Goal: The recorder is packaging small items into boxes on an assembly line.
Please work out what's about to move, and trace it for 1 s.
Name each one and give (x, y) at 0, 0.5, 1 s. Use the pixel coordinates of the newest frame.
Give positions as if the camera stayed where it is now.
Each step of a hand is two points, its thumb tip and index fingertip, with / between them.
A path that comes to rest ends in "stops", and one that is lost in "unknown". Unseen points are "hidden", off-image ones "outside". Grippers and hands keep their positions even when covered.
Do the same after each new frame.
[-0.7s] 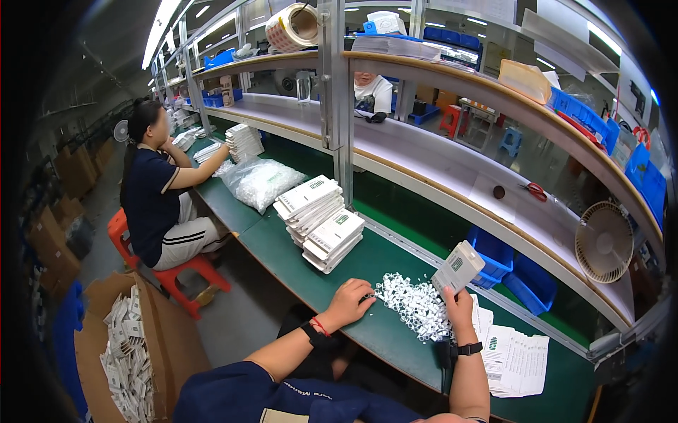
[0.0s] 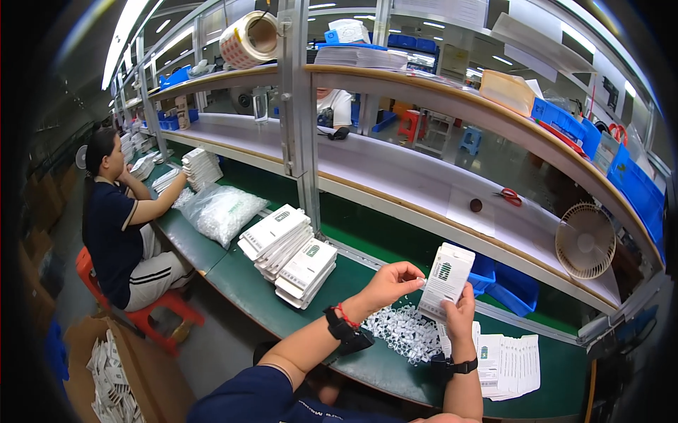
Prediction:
flat white carton with green logo: (446, 281) (422, 310) (412, 318)
small white plastic piece: (423, 282) (404, 284) hidden
left hand: (418, 285)/(421, 279) (399, 284)/(406, 280) (403, 296)/(404, 293)
right hand: (443, 302)/(453, 281) (425, 307)/(429, 296) (418, 313)/(442, 289)

